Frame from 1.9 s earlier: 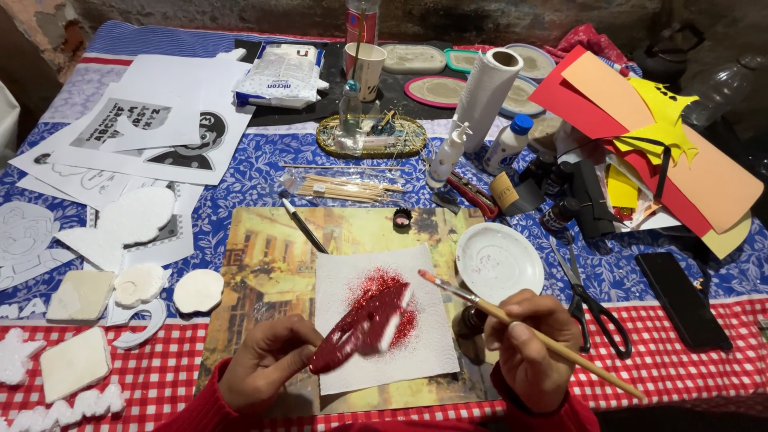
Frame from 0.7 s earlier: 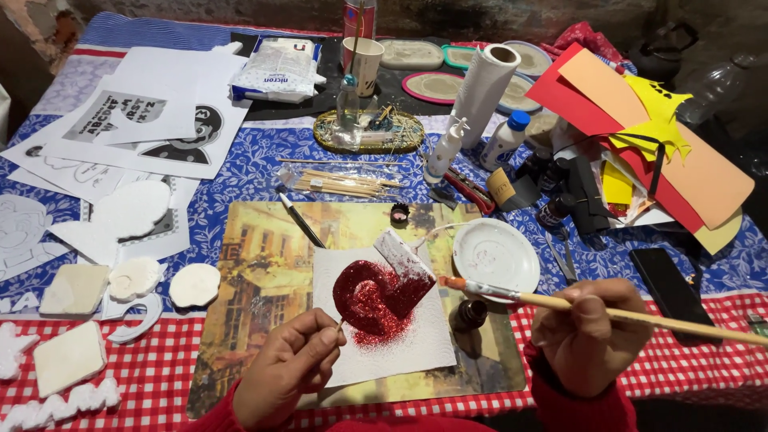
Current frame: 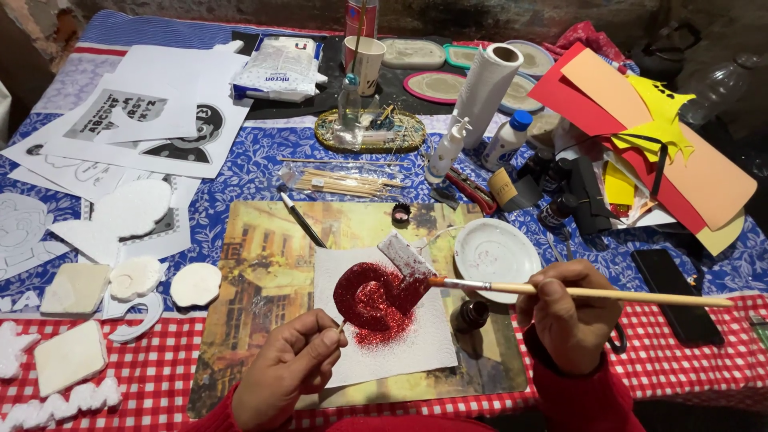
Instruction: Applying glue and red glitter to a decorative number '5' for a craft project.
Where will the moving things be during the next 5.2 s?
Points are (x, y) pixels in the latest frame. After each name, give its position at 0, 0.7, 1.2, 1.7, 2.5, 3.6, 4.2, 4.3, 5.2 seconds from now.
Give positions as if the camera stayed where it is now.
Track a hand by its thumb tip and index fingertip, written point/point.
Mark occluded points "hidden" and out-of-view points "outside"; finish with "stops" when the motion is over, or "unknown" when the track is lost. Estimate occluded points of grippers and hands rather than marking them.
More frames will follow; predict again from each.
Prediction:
red glitter number 5 on a stick: (383, 287) (383, 288) (383, 287) (383, 287) (383, 285) (368, 266) stops
wooden-handled paintbrush: (581, 292) (572, 284) (551, 282) (558, 313) (565, 318) (584, 295) (570, 269) (567, 272) (554, 265)
left hand: (333, 332)/(335, 346) (334, 333)/(335, 346) (335, 332)/(338, 345) (335, 335)/(339, 349) (336, 334)/(339, 350) (320, 314)/(331, 328) stops
right hand: (550, 282)/(544, 282) (546, 272)/(539, 273) (526, 274)/(521, 276) (511, 303)/(510, 298) (515, 302)/(512, 302) (582, 292)/(579, 264) (568, 280)/(565, 263) (561, 276)/(558, 264) (557, 275)/(558, 251)

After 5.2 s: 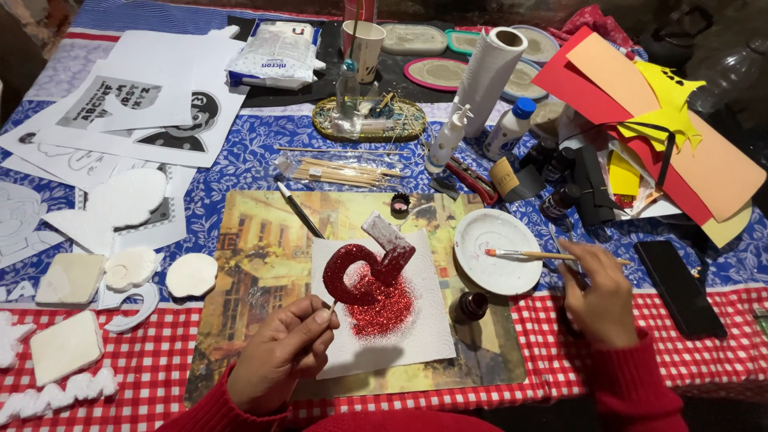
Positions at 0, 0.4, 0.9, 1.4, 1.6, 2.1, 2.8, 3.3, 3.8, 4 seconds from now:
red glitter number 5 on a stick: (368, 263) (371, 280) (367, 289) (368, 303) (367, 305) (372, 308) (371, 307) (369, 305) stops
small dark glitter bottle: (469, 308) (470, 309) (481, 293) (449, 283) (442, 280) (435, 283) (439, 282) (460, 282) (469, 313) (467, 315)
left hand: (323, 309)/(331, 323) (323, 325)/(331, 340) (321, 333)/(329, 347) (322, 343)/(328, 361) (322, 346)/(330, 361) (325, 351)/(331, 366) (324, 350)/(331, 365) (322, 346)/(329, 362) stops
right hand: (561, 266)/(562, 242) (456, 336)/(480, 287) (469, 314)/(474, 271) (442, 306)/(448, 256) (433, 306)/(440, 251) (428, 309)/(426, 261) (432, 308)/(433, 260) (460, 306)/(461, 262) (460, 331)/(471, 295) (516, 313)/(531, 284)

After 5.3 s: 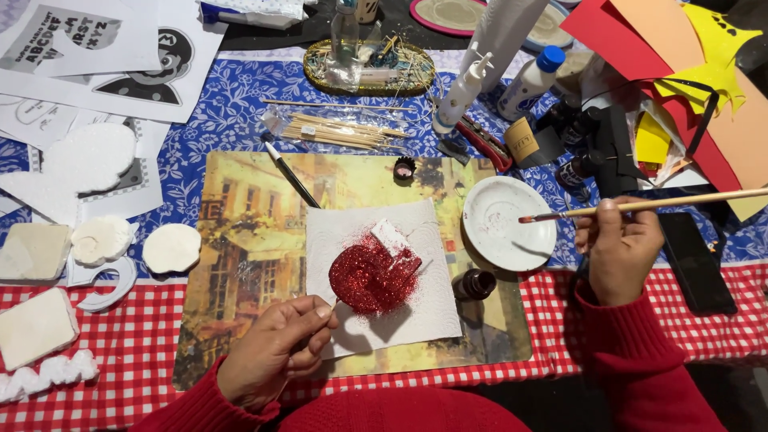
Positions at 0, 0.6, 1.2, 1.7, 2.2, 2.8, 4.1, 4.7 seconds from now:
wooden-handled paintbrush: (648, 204) (594, 199) (598, 188) (577, 189) (592, 180) (509, 215) (527, 237) (515, 231)
right hand: (605, 202)/(605, 205) (553, 203)/(553, 207) (555, 192)/(556, 197) (552, 193)/(550, 196) (571, 182)/(565, 187) (488, 237)/(474, 224) (497, 248)/(486, 239) (485, 248)/(473, 239)

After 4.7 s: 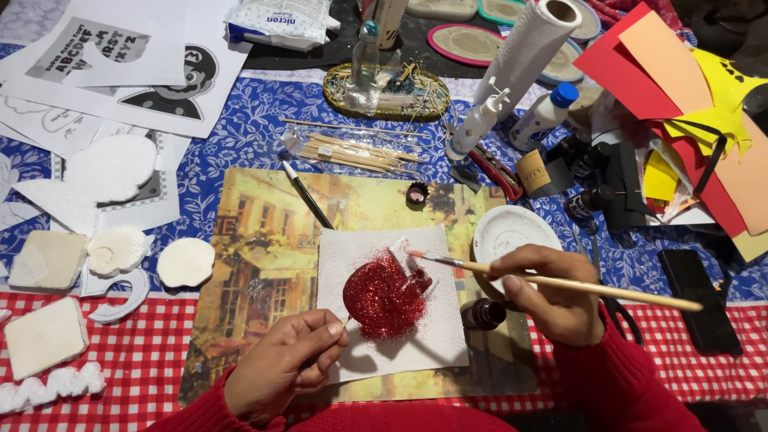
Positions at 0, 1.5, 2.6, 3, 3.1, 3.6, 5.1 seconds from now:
wooden-handled paintbrush: (553, 281) (517, 362) (558, 294) (576, 278) (582, 257) (585, 349) (591, 350)
right hand: (505, 283)/(493, 273) (474, 343)/(458, 321) (496, 288)/(484, 271) (513, 272)/(504, 259) (530, 261)/(519, 249) (544, 336)/(537, 309) (553, 340)/(544, 312)

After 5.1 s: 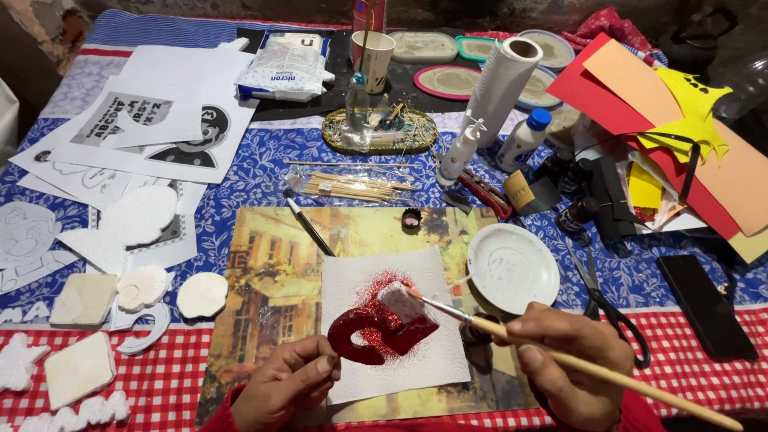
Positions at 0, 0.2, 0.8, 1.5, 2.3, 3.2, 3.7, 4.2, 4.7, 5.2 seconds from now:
red glitter number 5 on a stick: (382, 325) (377, 319) (372, 313) (361, 309) stops
wooden-handled paintbrush: (568, 356) (573, 374) (581, 355) (586, 378) (549, 369) (505, 363) (491, 374) (526, 330) (513, 322) (516, 317)
left hand: (325, 359)/(333, 363) (322, 356)/(329, 361) (319, 352)/(326, 357) (311, 351)/(320, 361) (309, 350)/(319, 360) (313, 353)/(323, 361) stops
right hand: (532, 350)/(521, 323) (537, 360)/(525, 333) (535, 347)/(524, 323) (539, 367)/(526, 342) (525, 365)/(518, 338) (497, 374)/(499, 349) (487, 380)/(498, 367) (537, 324)/(512, 318) (528, 315)/(504, 312) (531, 309)/(506, 306)

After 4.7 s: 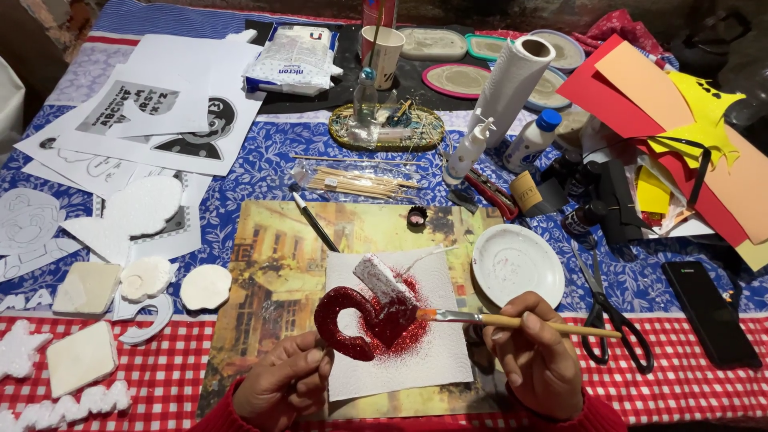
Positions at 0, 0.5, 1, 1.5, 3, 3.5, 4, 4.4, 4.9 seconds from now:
red glitter number 5 on a stick: (365, 310) (366, 309) (364, 304) (359, 275) (371, 270) (379, 274) (382, 277) (379, 278) (369, 270)
wooden-handled paintbrush: (520, 323) (523, 318) (591, 308) (587, 290) (573, 275) (497, 363) (503, 368) (502, 363) (542, 339)
left hand: (316, 354)/(328, 359) (314, 353)/(327, 358) (313, 352)/(324, 358) (315, 331)/(327, 338) (330, 324)/(340, 336) (337, 331)/(347, 344) (339, 334)/(349, 347) (336, 334)/(346, 348) (324, 320)/(337, 334)
right hand: (536, 316)/(511, 312) (538, 310)/(513, 307) (573, 291)/(562, 282) (591, 301)/(584, 278) (571, 280)/(563, 266) (487, 370)/(484, 343) (478, 366)/(477, 339) (488, 368)/(489, 342) (534, 342)/(540, 319)

